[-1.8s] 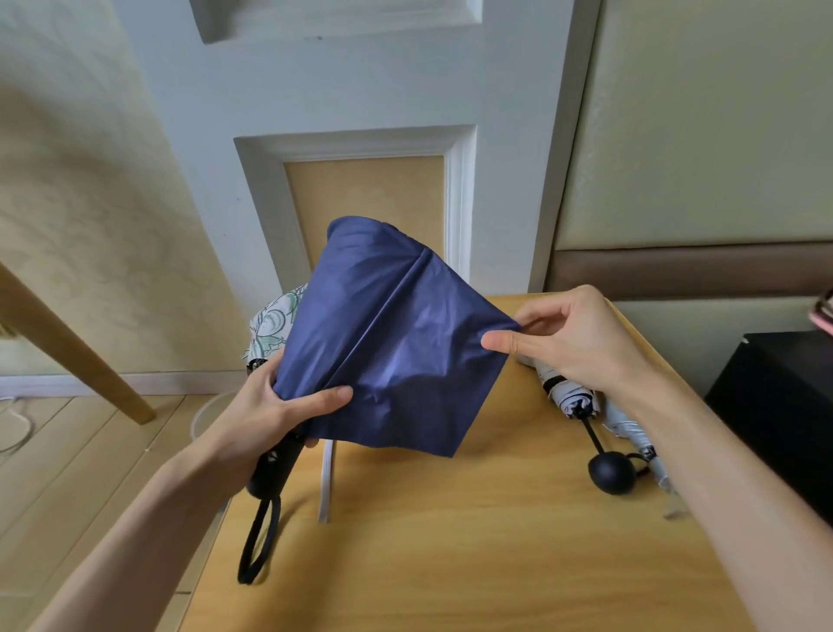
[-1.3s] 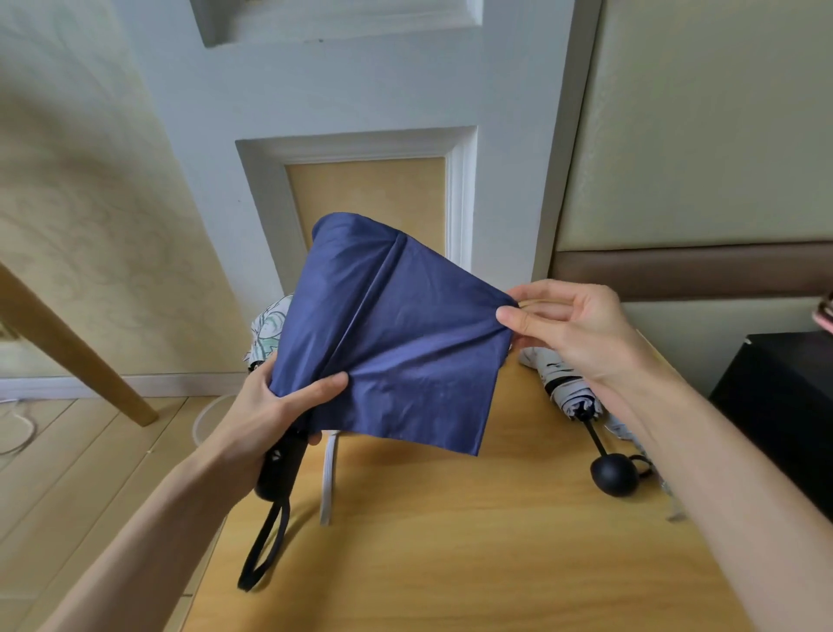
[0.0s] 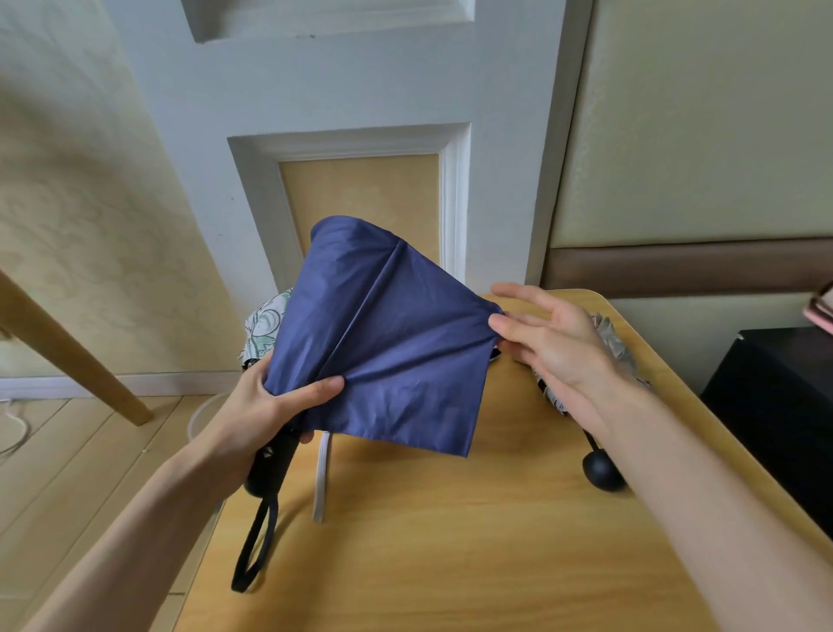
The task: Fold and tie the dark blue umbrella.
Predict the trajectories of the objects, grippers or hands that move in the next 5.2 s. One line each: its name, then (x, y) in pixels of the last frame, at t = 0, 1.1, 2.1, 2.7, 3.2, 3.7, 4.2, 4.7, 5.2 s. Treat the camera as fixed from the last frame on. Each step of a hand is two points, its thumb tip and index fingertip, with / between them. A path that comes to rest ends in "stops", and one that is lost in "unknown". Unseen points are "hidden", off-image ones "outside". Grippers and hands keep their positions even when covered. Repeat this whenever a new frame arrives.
dark blue folding umbrella: (349, 339) (383, 348) (374, 346) (390, 347) (397, 350) (377, 332) (377, 333) (380, 350) (362, 336)
left hand: (349, 388)/(318, 378) (409, 415)/(385, 376) (317, 372)/(274, 323) (385, 428)/(363, 388) (391, 420)/(371, 385) (390, 398)/(363, 416) (377, 386)/(357, 401) (377, 408)/(346, 413) (357, 392)/(325, 401)
right hand: (491, 318)/(491, 295) (337, 211)/(355, 226) (379, 245)/(400, 268) (390, 241)/(417, 281) (405, 238)/(420, 260) (419, 209)/(413, 224) (484, 309)/(492, 294) (478, 320)/(450, 304) (498, 298)/(482, 313)

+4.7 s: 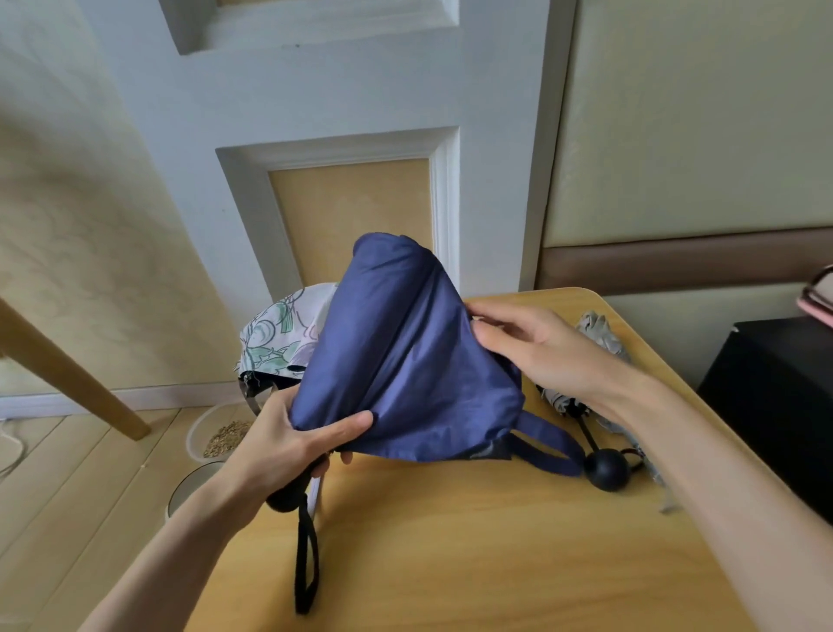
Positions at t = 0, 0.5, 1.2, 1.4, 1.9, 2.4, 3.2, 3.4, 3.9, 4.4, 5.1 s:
dark blue folding umbrella: (375, 358) (357, 345) (348, 343) (356, 348) (332, 321) (328, 314) (295, 314) (310, 314) (329, 317) (329, 319) (292, 303)
left hand: (374, 417)/(343, 424) (353, 403)/(322, 412) (336, 407)/(309, 415) (345, 411)/(316, 419) (339, 376)/(314, 393) (345, 368)/(340, 381) (323, 359)/(318, 359) (334, 366)/(330, 375) (351, 371)/(348, 380) (358, 372)/(349, 391) (312, 352)/(310, 358)
right hand: (473, 325)/(444, 309) (492, 302)/(477, 317) (500, 325)/(490, 330) (483, 345)/(496, 337) (452, 370)/(466, 299) (449, 362)/(434, 326) (483, 324)/(490, 314) (453, 359)/(439, 329) (488, 335)/(494, 339) (483, 343)/(486, 326) (464, 326)/(460, 360)

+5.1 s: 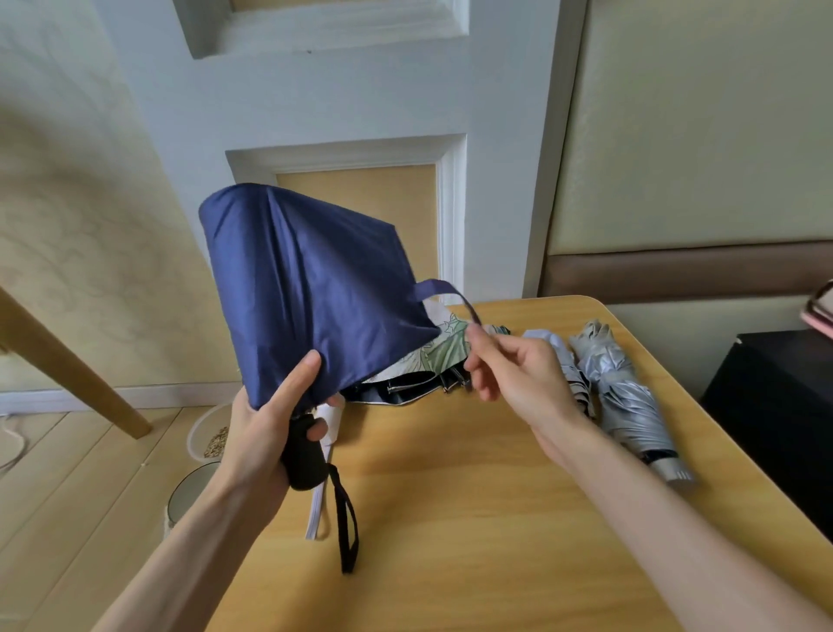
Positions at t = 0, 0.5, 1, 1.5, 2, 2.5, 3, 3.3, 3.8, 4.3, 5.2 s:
dark blue folding umbrella: (299, 306) (323, 316) (328, 320) (320, 317) (361, 348) (359, 347) (370, 358) (364, 360) (341, 333) (333, 331) (382, 364)
left hand: (319, 355)/(316, 361) (346, 371)/(341, 381) (353, 372)/(350, 377) (346, 370)/(339, 383) (354, 414)/(324, 435) (350, 409)/(318, 412) (353, 427)/(327, 441) (343, 426)/(315, 436) (341, 393)/(314, 397) (336, 384)/(309, 394) (386, 400)/(378, 427)
right hand: (469, 332)/(465, 366) (437, 360)/(444, 349) (477, 349)/(488, 339) (476, 353)/(480, 335) (471, 323)/(467, 324) (502, 318)/(495, 306) (473, 345)/(467, 326) (499, 355)/(485, 350) (470, 346)/(469, 342) (467, 348)/(491, 374) (280, 269)/(296, 281)

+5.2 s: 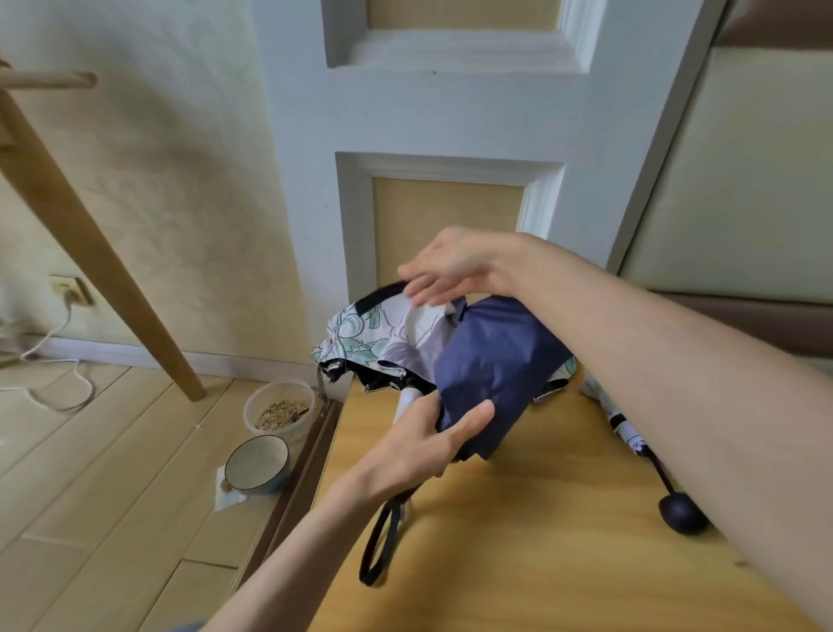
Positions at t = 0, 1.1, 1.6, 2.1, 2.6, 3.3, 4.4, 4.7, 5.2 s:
dark blue folding umbrella: (484, 371) (478, 360) (497, 347) (486, 360) (454, 347) (491, 381) (480, 370) stops
left hand: (489, 405)/(473, 428) (427, 376)/(432, 417) (494, 393)/(449, 318) (490, 417)/(466, 421) (455, 406)/(428, 397) (476, 432)/(434, 423) (468, 426)/(425, 416) stops
right hand: (400, 272)/(408, 284) (491, 290)/(493, 290) (494, 270)/(517, 282) (463, 254)/(494, 279) (543, 338)/(555, 341) (597, 369)/(638, 377) (591, 359)/(575, 347) (607, 340)/(589, 342) (589, 341)/(566, 332)

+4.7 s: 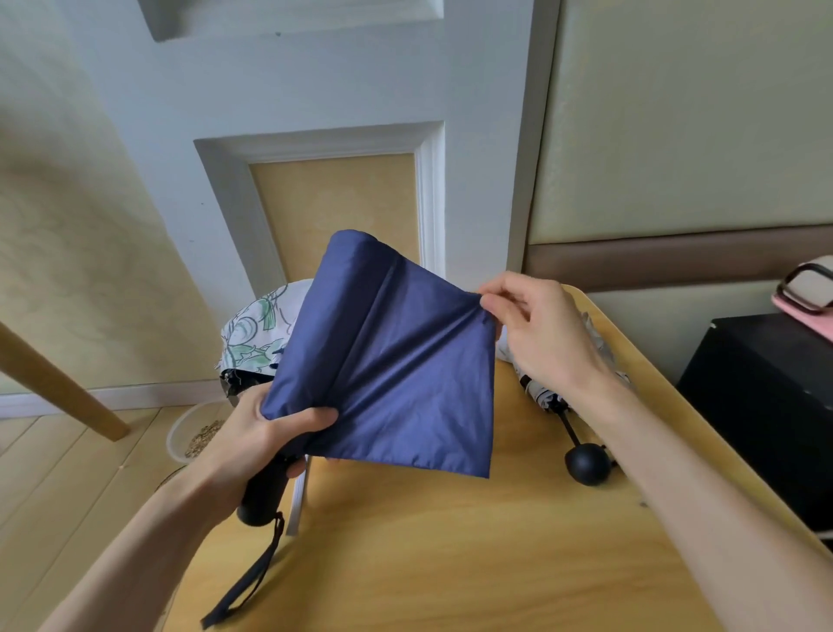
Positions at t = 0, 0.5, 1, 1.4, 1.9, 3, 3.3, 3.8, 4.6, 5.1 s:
dark blue folding umbrella: (351, 358) (349, 362) (355, 363) (353, 364) (360, 368) (335, 346) (337, 346) (348, 352) (346, 354) (334, 339)
left hand: (343, 425)/(305, 419) (336, 422)/(305, 417) (342, 423)/(302, 422) (337, 419)/(298, 418) (342, 421)/(305, 422) (328, 412)/(297, 408) (330, 413)/(299, 413) (338, 421)/(305, 421) (335, 413)/(297, 411) (335, 388)/(314, 398)
right hand: (489, 300)/(470, 306) (457, 304)/(433, 299) (445, 343)/(441, 344) (465, 355)/(457, 341) (428, 372)/(454, 363) (474, 310)/(490, 301) (473, 310)/(474, 287) (467, 333)/(454, 327) (481, 320)/(488, 320) (460, 327)/(458, 323)

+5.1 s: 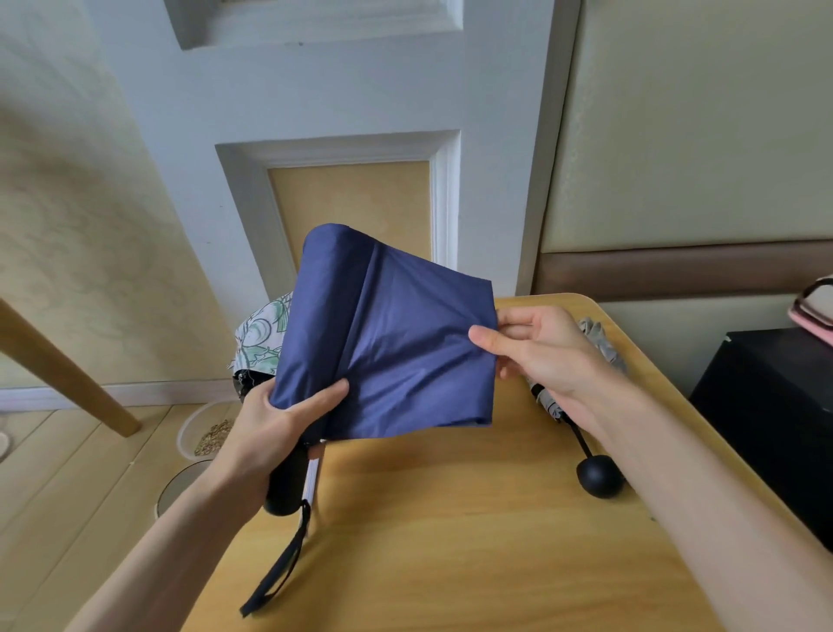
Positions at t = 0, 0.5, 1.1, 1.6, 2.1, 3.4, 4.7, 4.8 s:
dark blue folding umbrella: (349, 343) (365, 355) (348, 360) (363, 354) (375, 359) (346, 339) stops
left hand: (348, 391)/(327, 401) (389, 427)/(349, 408) (360, 420)/(356, 410) (397, 429)/(365, 427) (376, 416)/(352, 429) (343, 384)/(304, 408) (357, 382)/(348, 385) (366, 384)/(350, 385)
right hand: (474, 334)/(471, 330) (454, 293)/(452, 316) (351, 266)/(337, 252) (356, 286)/(374, 267) (388, 273)/(404, 276) (451, 311)/(445, 298) (485, 302)/(487, 288) (462, 331)/(454, 327)

